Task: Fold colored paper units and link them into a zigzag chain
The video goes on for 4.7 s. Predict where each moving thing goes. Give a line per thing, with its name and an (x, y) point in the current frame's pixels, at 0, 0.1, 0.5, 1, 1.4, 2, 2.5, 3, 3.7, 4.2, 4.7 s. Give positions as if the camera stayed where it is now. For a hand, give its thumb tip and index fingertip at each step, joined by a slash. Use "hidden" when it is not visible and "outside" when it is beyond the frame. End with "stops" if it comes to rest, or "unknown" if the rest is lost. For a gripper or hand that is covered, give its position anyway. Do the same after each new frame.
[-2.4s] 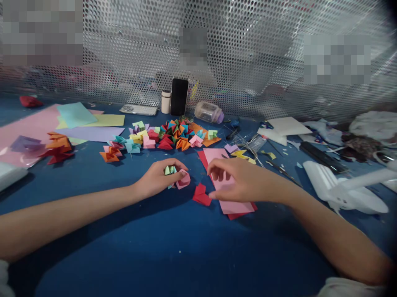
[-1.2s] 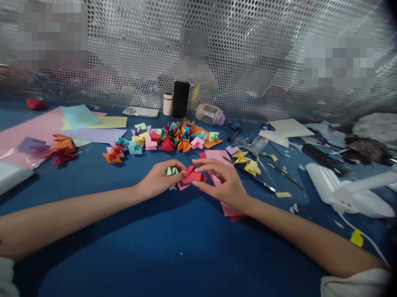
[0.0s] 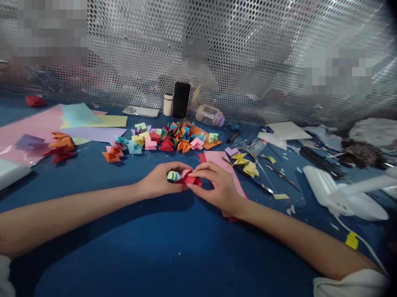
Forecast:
green, blue and pink origami chain: (178, 176) (178, 176) (178, 176) (178, 176) (177, 174) (177, 175) (176, 177) (176, 173) (176, 169) (174, 166) (171, 162)
red folded paper unit: (193, 180) (192, 181) (192, 179) (192, 179) (190, 179) (189, 180) (190, 178) (190, 176) (190, 172) (186, 169) (182, 166)
left hand: (188, 186)/(192, 172) (187, 187)/(192, 171) (189, 186)/(190, 172) (189, 187)/(190, 172) (186, 181)/(191, 169) (185, 184)/(192, 172) (184, 180)/(189, 169) (189, 170)/(189, 166) (189, 177)/(189, 166) (183, 177)/(187, 161) (178, 174)/(185, 158)
right hand: (192, 184)/(190, 177) (193, 187)/(187, 181) (190, 185)/(187, 174) (190, 186)/(186, 178) (193, 185)/(188, 177) (191, 188)/(189, 182) (193, 189)/(189, 182) (194, 186)/(192, 181) (193, 179)/(192, 176) (188, 175)/(186, 174) (180, 171)/(181, 171)

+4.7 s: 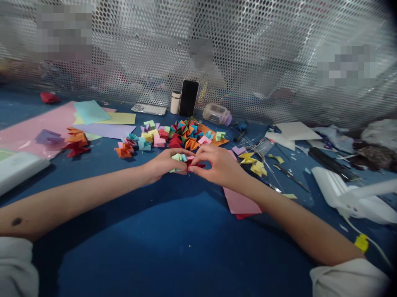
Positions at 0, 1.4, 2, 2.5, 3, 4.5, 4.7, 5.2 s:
green, blue and pink origami chain: (181, 159) (183, 160) (183, 152) (197, 178) (194, 182) (204, 187) (208, 191) (212, 195)
red folded paper unit: (192, 163) (196, 170) (199, 153) (200, 161) (195, 158) (203, 164) (205, 168) (204, 172)
left hand: (188, 171)/(194, 155) (186, 173)/(197, 157) (193, 166)/(193, 148) (198, 173)/(196, 158) (197, 166)/(189, 156) (195, 175)/(196, 164) (196, 179)/(199, 170) (199, 183)/(194, 171)
right hand: (191, 168)/(191, 167) (193, 174)/(190, 174) (200, 158)/(200, 146) (204, 155)/(201, 153) (200, 168)/(200, 169) (210, 174)/(209, 169) (212, 176)/(210, 171) (215, 180)/(211, 176)

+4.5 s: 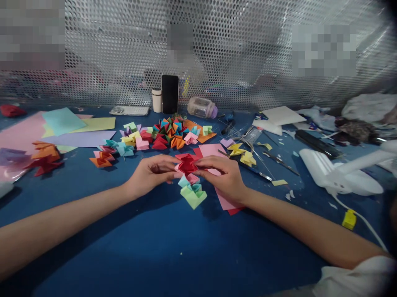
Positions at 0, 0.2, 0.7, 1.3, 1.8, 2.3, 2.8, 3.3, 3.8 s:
green, blue and pink origami chain: (190, 188) (195, 192) (199, 195) (195, 194) (196, 181) (194, 179) (194, 184) stops
red folded paper unit: (187, 163) (189, 167) (188, 172) (189, 169) (186, 160) (182, 167) stops
left hand: (180, 176)/(180, 164) (181, 180)/(184, 170) (184, 184)/(178, 172) (184, 182)/(181, 172) (184, 177)/(185, 167) (188, 180)/(187, 161) (187, 184)/(188, 163) (187, 185)/(190, 165) (188, 181)/(191, 161)
right hand: (195, 173)/(194, 167) (198, 175)/(195, 170) (201, 178)/(195, 176) (199, 177)/(195, 173) (198, 173)/(201, 160) (199, 186)/(195, 186) (198, 185)/(196, 182) (199, 183)/(194, 184) (198, 186)/(195, 186)

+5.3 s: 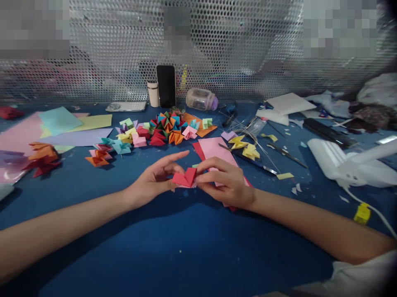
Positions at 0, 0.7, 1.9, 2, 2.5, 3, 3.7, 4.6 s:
green, blue and pink origami chain: (193, 169) (187, 161) (184, 163) (184, 164) (187, 160) (186, 174) (183, 169) (174, 159)
red folded paper unit: (185, 177) (186, 172) (187, 180) (186, 181) (188, 177) (187, 182) (181, 174) (186, 159)
left hand: (182, 184)/(189, 152) (182, 175)/(180, 167) (180, 184)/(187, 183) (177, 184)/(188, 185) (183, 188)/(171, 151) (182, 186)/(188, 171) (182, 172)/(183, 177) (180, 172)/(178, 153)
right hand: (199, 181)/(197, 185) (200, 173)/(194, 178) (198, 185)/(195, 182) (198, 183)/(196, 184) (195, 179)/(198, 178) (192, 182)/(196, 166) (183, 176)/(186, 163) (189, 164)/(187, 153)

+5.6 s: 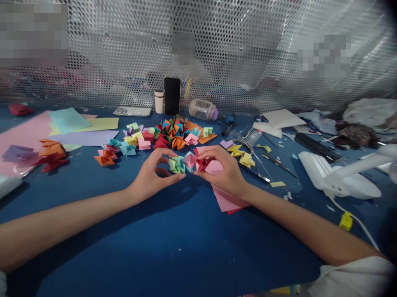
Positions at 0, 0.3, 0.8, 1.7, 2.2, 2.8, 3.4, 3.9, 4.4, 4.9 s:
green, blue and pink origami chain: (182, 165) (182, 162) (186, 170) (175, 196) (177, 196) (175, 197) (175, 202) (172, 199) (172, 188) (173, 184)
red folded paper unit: (201, 162) (201, 159) (202, 166) (186, 176) (188, 181) (188, 182) (186, 179) (186, 178) (189, 173) (187, 167)
orange folded paper unit: (178, 144) (178, 144) (178, 144) (178, 144) (181, 142) (193, 170) (207, 156) (215, 172) (214, 176) (208, 178)
left hand: (183, 175)/(175, 159) (182, 173)/(169, 160) (185, 180)/(181, 162) (182, 177)/(180, 159) (182, 178)/(181, 167) (186, 177)/(186, 163) (192, 193)/(185, 166) (196, 189)/(195, 168) (192, 182)/(195, 169) (193, 179)/(194, 167)
right hand: (197, 171)/(199, 162) (200, 167)/(200, 157) (203, 170)/(197, 159) (199, 171)/(177, 159) (183, 148)/(179, 141) (188, 159)/(189, 164) (202, 159)/(200, 154) (214, 176)/(207, 171) (216, 179)/(201, 180) (211, 182)/(190, 173)

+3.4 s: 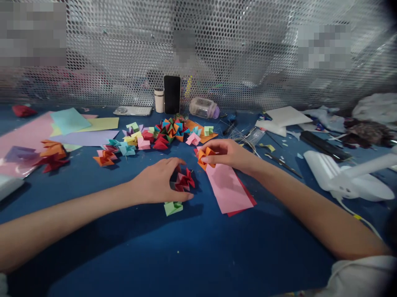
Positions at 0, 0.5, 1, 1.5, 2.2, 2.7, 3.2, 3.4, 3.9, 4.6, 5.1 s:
green, blue and pink origami chain: (174, 204) (171, 200) (171, 189) (172, 185) (169, 183) (169, 182) (171, 185) (171, 185) (171, 186) (171, 187) (180, 165)
red folded paper unit: (185, 180) (185, 179) (189, 173) (186, 167) (186, 164) (186, 163) (185, 165) (185, 166) stops
orange folded paper unit: (206, 157) (215, 173) (214, 176) (208, 178) (210, 176) (211, 174) (200, 171) stops
left hand: (191, 195)/(184, 166) (195, 190)/(195, 169) (191, 183)/(195, 169) (193, 180)/(193, 168) (194, 179)/(194, 160) (196, 175)/(193, 160) (194, 175)/(193, 160) (194, 175)/(193, 160) (194, 175)/(195, 161) (191, 175)/(195, 162) (197, 176)/(197, 161)
right hand: (201, 160)/(199, 154) (214, 177)/(207, 172) (216, 180)/(200, 181) (211, 183)/(189, 173) (210, 176)/(196, 164) (210, 176)/(194, 166) (198, 169)/(196, 164) (197, 167)/(199, 166) (197, 164)/(203, 163) stops

